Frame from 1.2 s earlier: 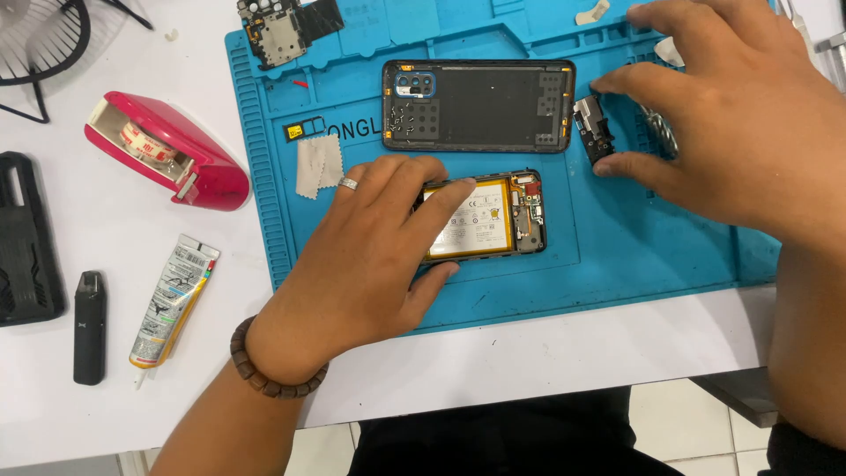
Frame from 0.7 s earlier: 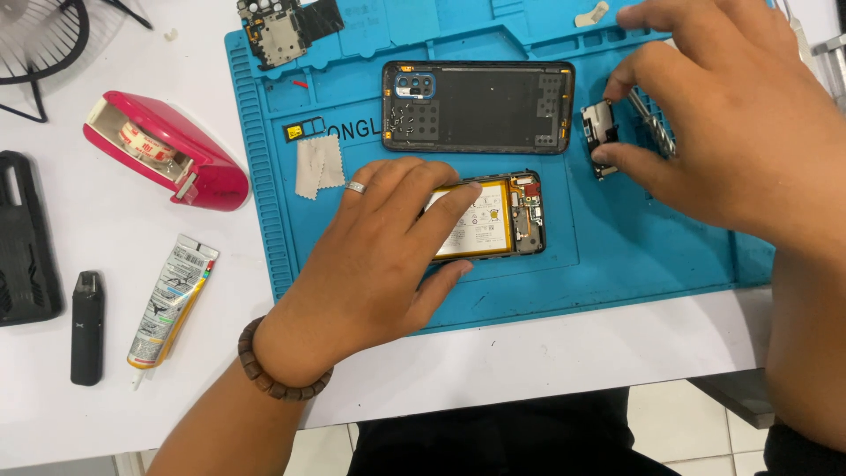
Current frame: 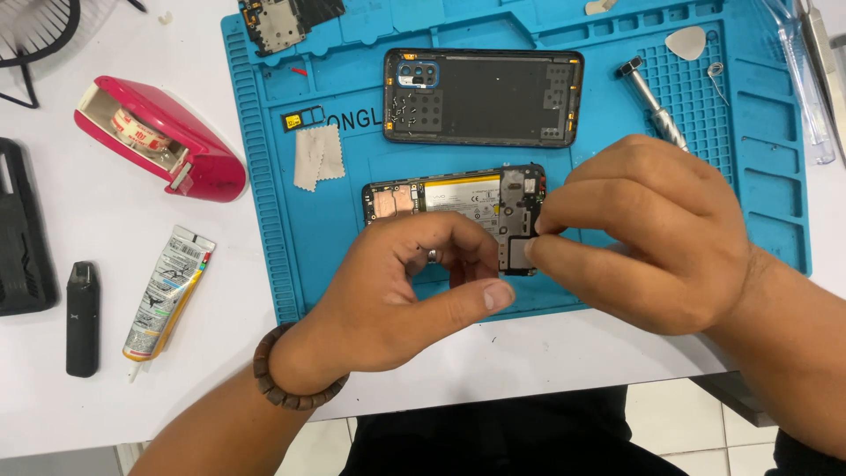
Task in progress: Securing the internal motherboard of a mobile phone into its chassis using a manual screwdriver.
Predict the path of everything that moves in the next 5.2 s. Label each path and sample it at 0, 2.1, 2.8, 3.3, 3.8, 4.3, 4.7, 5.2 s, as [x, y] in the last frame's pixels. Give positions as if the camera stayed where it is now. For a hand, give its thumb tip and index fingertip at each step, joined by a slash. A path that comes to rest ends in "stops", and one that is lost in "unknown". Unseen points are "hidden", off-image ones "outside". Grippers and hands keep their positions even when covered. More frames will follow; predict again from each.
left hand: [507, 289]/[493, 276] [518, 230]/[514, 210] [529, 244]/[516, 218] [522, 236]/[506, 225] [511, 224]/[504, 225] [519, 225]/[523, 225] stops

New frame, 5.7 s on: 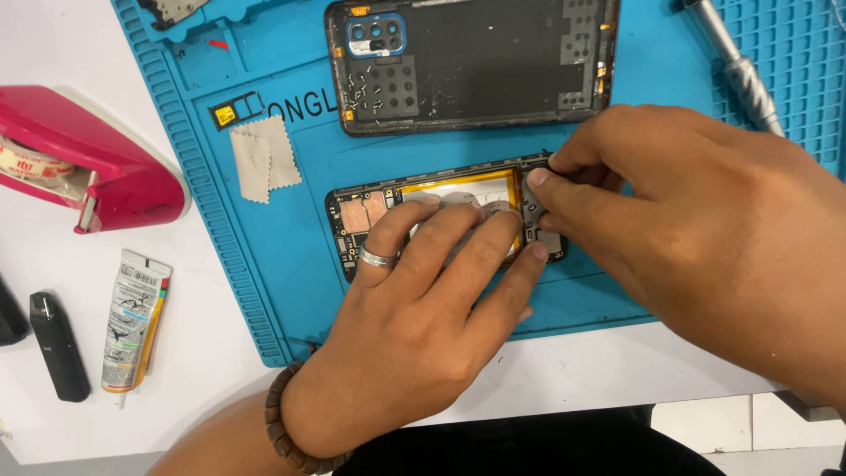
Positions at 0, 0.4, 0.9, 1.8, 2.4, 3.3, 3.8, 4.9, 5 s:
small black speaker module: [542, 216] [539, 219] [534, 264] stops
black and silver motherboard cover: [174, 9] [174, 9] [174, 9] [174, 9] outside [504, 173] [529, 156] [510, 169] [506, 164]
left hand: [532, 285]/[533, 250] [542, 309]/[533, 243] [548, 350]/[533, 260] [180, 120]/[140, 74] outside [338, 345]/[308, 311] [421, 299]/[363, 230] [433, 323]/[367, 215] [435, 323]/[367, 215]
right hand: [555, 184]/[575, 194] [568, 209]/[564, 201] [719, 46]/outside outside [704, 6]/outside [521, 164]/[482, 99] [564, 135]/[526, 77] [568, 141]/[514, 81] [564, 140]/[513, 83]

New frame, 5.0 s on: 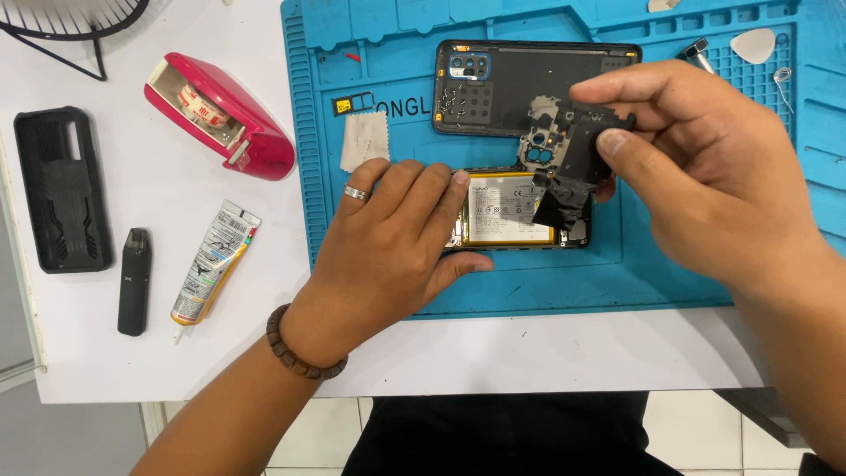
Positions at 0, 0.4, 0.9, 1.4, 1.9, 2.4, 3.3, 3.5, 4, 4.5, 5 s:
black and silver motherboard cover: [567, 152] [518, 201] [414, 234] [421, 219] [424, 215] [425, 215] [421, 215] [423, 214] [424, 214] [429, 212] [433, 207]
left hand: [499, 265]/[458, 180] [423, 230]/[428, 173] [376, 221]/[367, 216] [411, 235]/[400, 192] [416, 238]/[394, 195] [416, 242]/[393, 191] [413, 247]/[405, 179] [413, 247]/[406, 178] [411, 248]/[402, 182] [420, 258]/[413, 182] [417, 245]/[421, 179]
right hand: [612, 134]/[582, 95] [538, 201]/[524, 121] [446, 213]/[444, 194] [442, 200]/[434, 182] [461, 220]/[437, 175] [459, 219]/[436, 170] [448, 216]/[429, 176] [447, 217]/[429, 180] [461, 222]/[442, 187] [462, 207]/[449, 173] [478, 207]/[462, 160]

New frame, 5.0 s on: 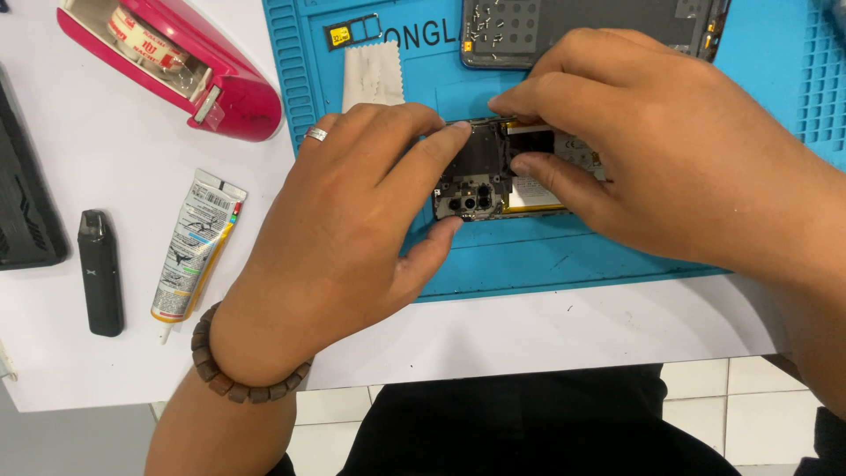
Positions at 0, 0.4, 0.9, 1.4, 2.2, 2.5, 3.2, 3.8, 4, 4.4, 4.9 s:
black and silver motherboard cover: [476, 169] [481, 161] [489, 150] [473, 176] [468, 175] [467, 175] stops
left hand: [453, 218]/[462, 132] [453, 198]/[463, 163] [464, 205]/[459, 197] [436, 219]/[471, 129] [435, 216]/[458, 126] [440, 220]/[454, 131] [440, 220]/[446, 162] [445, 220]/[433, 130] [448, 233]/[437, 145] [450, 230]/[441, 151] [445, 214]/[440, 150]
right hand: [525, 165]/[505, 105] [536, 151]/[511, 124] [520, 141]/[509, 97] [501, 157]/[489, 127] [501, 186]/[484, 128] [499, 183]/[472, 125] [501, 181]/[476, 129] [497, 187]/[473, 132] [499, 186]/[473, 134] [500, 186]/[473, 135] [501, 187]/[477, 140]

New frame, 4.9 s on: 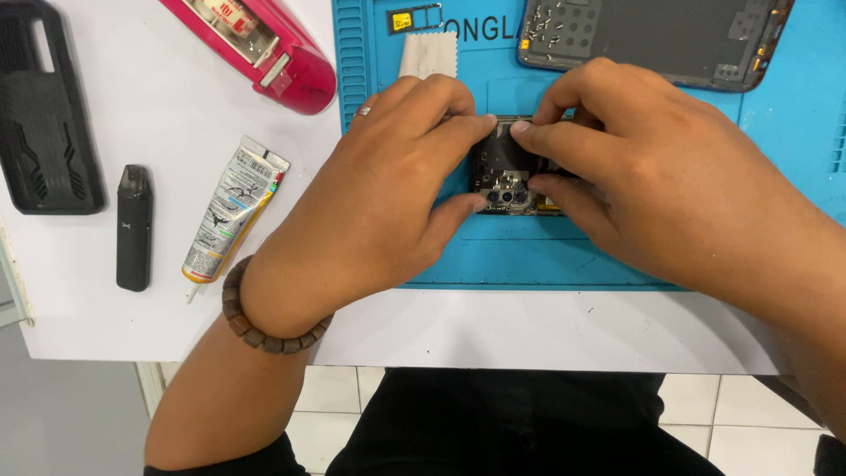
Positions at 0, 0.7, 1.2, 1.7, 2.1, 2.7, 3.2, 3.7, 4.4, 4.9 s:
black phone back cover: [653, 34] [653, 34] [653, 34] [679, 22] [694, 47] [648, 42] stops
tiny screw: hidden hidden hidden hidden hidden hidden hidden [731, 114] [780, 93] [762, 116]
left hand: [486, 202]/[492, 138] [485, 206]/[498, 127] [525, 174]/[545, 120] [549, 83]/outside [570, 111]/outside [570, 32]/[555, 44] [743, 116]/[744, 10] [708, 116]/[712, 35] [777, 154]/[745, 101] [663, 240]/[701, 178]
right hand: [542, 182]/[525, 133] [551, 221]/[566, 143] outside outside outside outside unknown

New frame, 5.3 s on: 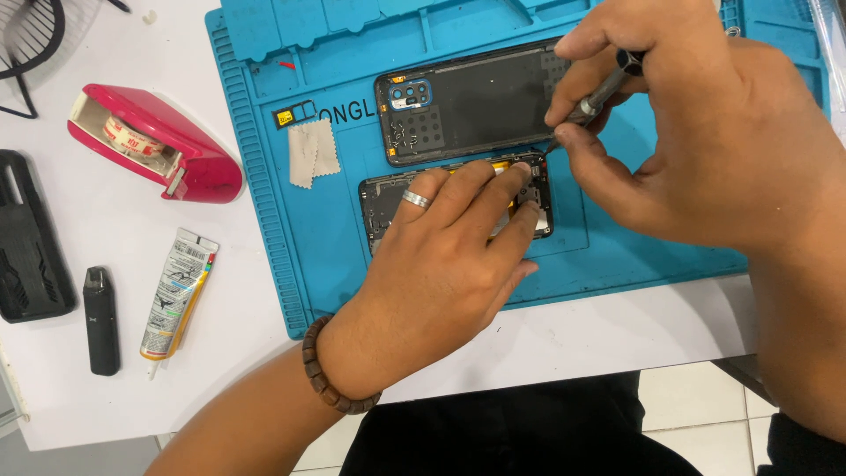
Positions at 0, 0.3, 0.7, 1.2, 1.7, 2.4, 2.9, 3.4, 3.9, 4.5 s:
silver screwdriver: [599, 98] [589, 115] [584, 129] [584, 125] [595, 122] [590, 118] [494, 111] [599, 66] [621, 74] [618, 95]
tiny screw: hidden hidden hidden hidden hidden hidden hidden [473, 145] [482, 166] [458, 167]
left hand: [526, 267]/[527, 208] [525, 264]/[526, 207] [524, 268]/[525, 213] [525, 268]/[523, 213] [554, 310]/[521, 203] [553, 311]/[516, 201] [568, 322]/[507, 214] [441, 190]/[438, 198] [455, 186]/[453, 168] [443, 180]/[450, 187]
right hand: [586, 115]/[581, 46] [529, 142]/[577, 72] [526, 137]/[585, 95] [538, 128]/[586, 100] [562, 139]/[579, 109] [548, 120]/[588, 78] [474, 117]/[524, 83] [579, 57]/[635, 18] [602, 65]/[659, 10] [594, 106]/[666, 42]

